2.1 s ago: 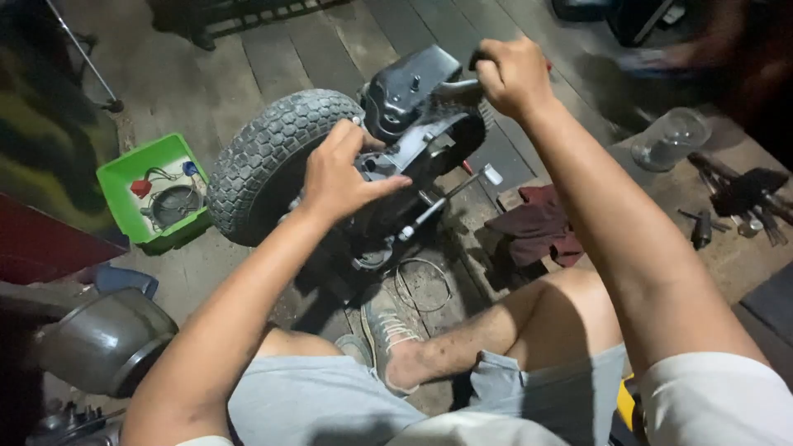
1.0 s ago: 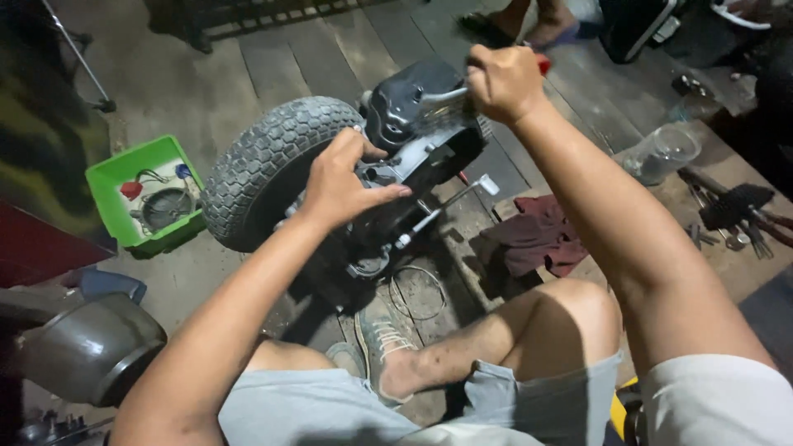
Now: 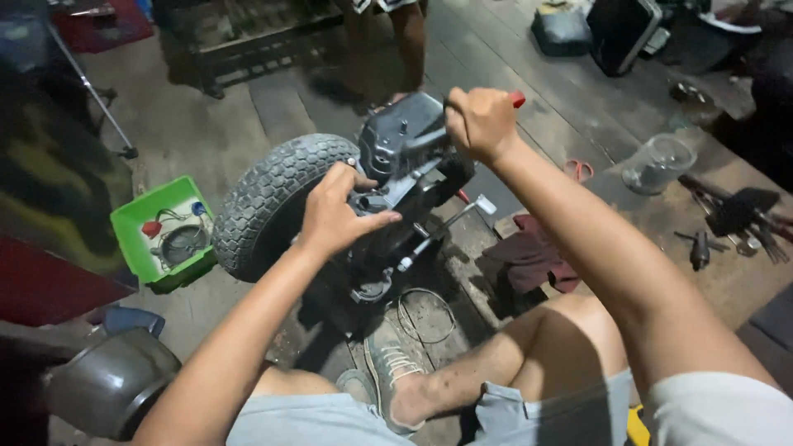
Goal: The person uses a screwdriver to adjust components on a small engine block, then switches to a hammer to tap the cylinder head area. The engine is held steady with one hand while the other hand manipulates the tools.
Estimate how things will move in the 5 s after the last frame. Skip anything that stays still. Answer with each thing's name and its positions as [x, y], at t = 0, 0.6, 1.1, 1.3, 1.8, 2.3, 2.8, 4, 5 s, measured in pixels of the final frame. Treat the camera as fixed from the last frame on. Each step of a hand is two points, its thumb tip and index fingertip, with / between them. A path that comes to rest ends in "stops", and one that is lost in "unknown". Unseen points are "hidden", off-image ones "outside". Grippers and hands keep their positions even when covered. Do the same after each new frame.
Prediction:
wire brush with red handle: [449, 129] [459, 123] [445, 135] [439, 138] [467, 140] [499, 140] [462, 224] [479, 199] [471, 185]
right hand: [445, 112]/[456, 112] [457, 105]/[467, 110] [446, 124]/[450, 120] [437, 135]/[441, 127] [467, 136]/[474, 131] [504, 137]/[505, 139] [463, 212]/[458, 223] [474, 210]/[480, 214] [469, 197]/[475, 203]

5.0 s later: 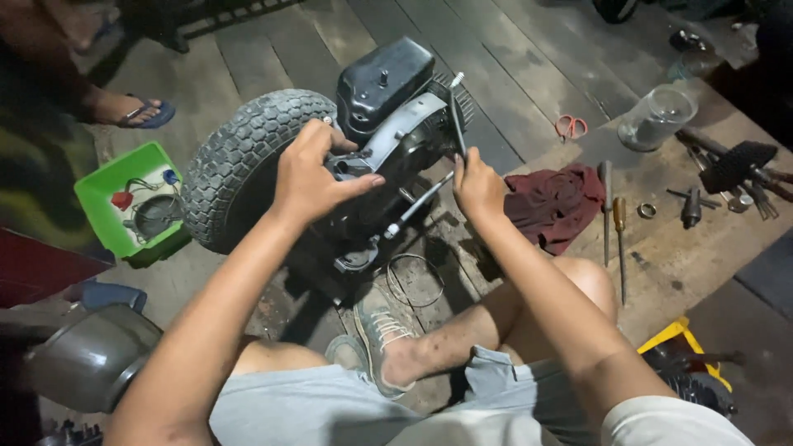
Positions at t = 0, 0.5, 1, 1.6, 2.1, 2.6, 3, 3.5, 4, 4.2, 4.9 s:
wire brush with red handle: [461, 146] [470, 160] [477, 166] [476, 165] [473, 170] [470, 179] [464, 156] [464, 172] [462, 167] stops
right hand: [458, 160]/[465, 166] [465, 171]/[480, 176] [472, 181]/[488, 185] [471, 181]/[485, 187] [470, 184]/[478, 181] [462, 188]/[470, 196] [457, 165]/[465, 171] [456, 180]/[466, 185] [460, 179]/[467, 182] [460, 180]/[467, 185] [455, 176]/[459, 187]

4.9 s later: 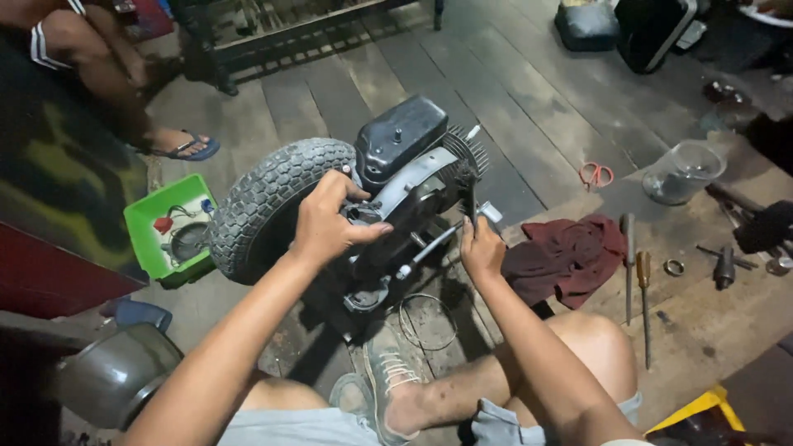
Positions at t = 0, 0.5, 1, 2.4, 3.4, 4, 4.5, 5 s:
wire brush with red handle: [472, 208] [470, 224] [475, 207] [483, 208] [476, 216] [476, 204] [468, 238] [479, 203]
right hand: [469, 221]/[472, 232] [466, 235]/[475, 243] [470, 220]/[478, 231] [477, 222]/[491, 227] [469, 229]/[479, 236] [469, 214]/[474, 217] [462, 247]/[468, 255] [469, 216]/[478, 229]

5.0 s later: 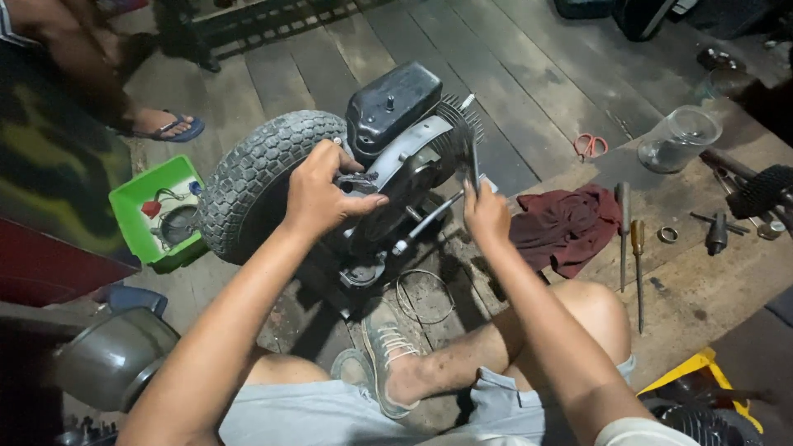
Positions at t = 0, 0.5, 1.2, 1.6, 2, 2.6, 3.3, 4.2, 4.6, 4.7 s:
wire brush with red handle: [475, 173] [472, 208] [469, 212] [467, 214] [460, 204] [461, 200] [470, 189] [481, 181] [480, 187] [477, 176]
right hand: [465, 187]/[474, 200] [463, 219]/[473, 217] [464, 225]/[472, 235] [463, 223]/[469, 236] [452, 214]/[462, 224] [453, 211]/[460, 218] [458, 200]/[469, 202] [491, 201]/[503, 203] [497, 204]/[504, 207] [481, 192]/[494, 198]

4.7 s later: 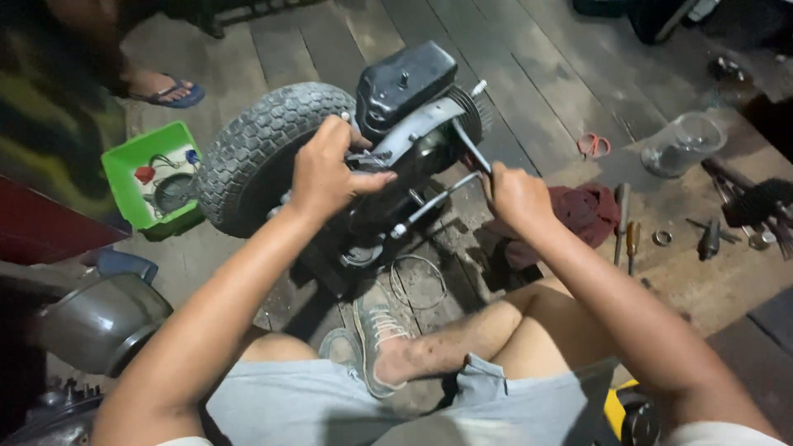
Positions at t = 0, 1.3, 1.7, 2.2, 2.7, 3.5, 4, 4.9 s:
wire brush with red handle: [483, 162] [477, 159] [482, 157] [535, 148] [503, 111] [526, 152] [556, 177] [510, 194]
scooter engine with wheel: [359, 161] [354, 169] [362, 168] [369, 142] [360, 150] [370, 158] [414, 163] [407, 173]
small dark bristle brush: [369, 160] [372, 159] [375, 154] [375, 156] [374, 171] [369, 201] [389, 182] [451, 193]
left hand: [394, 178]/[364, 146] [396, 179]/[366, 145] [395, 178]/[363, 147] [392, 179]/[358, 149] [386, 181]/[365, 153] [380, 209]/[368, 177] [412, 223]/[393, 157] [453, 197]/[434, 176]
right hand: [485, 179]/[498, 186] [473, 174]/[485, 186] [477, 172]/[490, 181] [518, 147]/[521, 156] [497, 96]/[488, 102] [522, 141]/[510, 142] [551, 191]/[544, 197] [506, 206]/[514, 175]

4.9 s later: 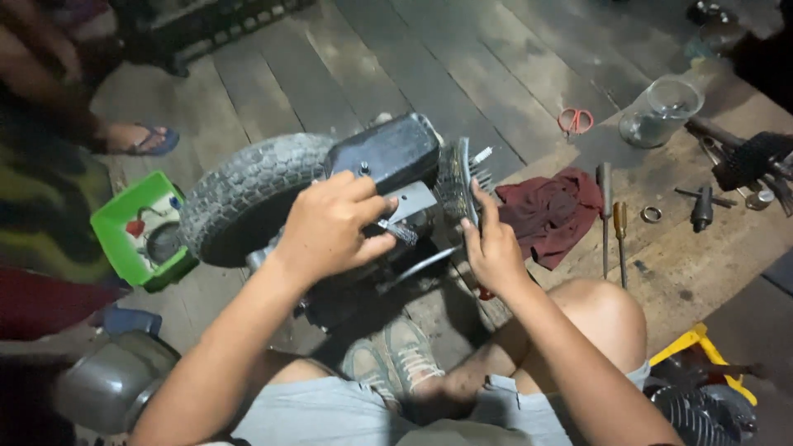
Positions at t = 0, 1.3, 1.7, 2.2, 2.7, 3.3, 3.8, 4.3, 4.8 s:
wire brush with red handle: [471, 208] [471, 219] [471, 217] [452, 241] [460, 244] [483, 207] [471, 203] [475, 201] [476, 187]
small dark bristle brush: [396, 230] [401, 233] [399, 236] [398, 238] [400, 238] [397, 239] [395, 240] [409, 233] [448, 262]
left hand: [398, 235]/[377, 216] [385, 238]/[376, 222] [384, 237]/[377, 221] [385, 236]/[378, 219] [387, 235]/[380, 219] [384, 236]/[380, 218] [385, 236]/[378, 216] [397, 235]/[386, 217] [428, 251]/[433, 224]
right hand: [469, 222]/[472, 188] [479, 271]/[477, 226] [478, 276]/[476, 228] [467, 289]/[456, 242] [475, 294]/[467, 247] [489, 245]/[486, 207] [481, 236]/[478, 192] [473, 235]/[475, 194] [462, 238]/[468, 182]

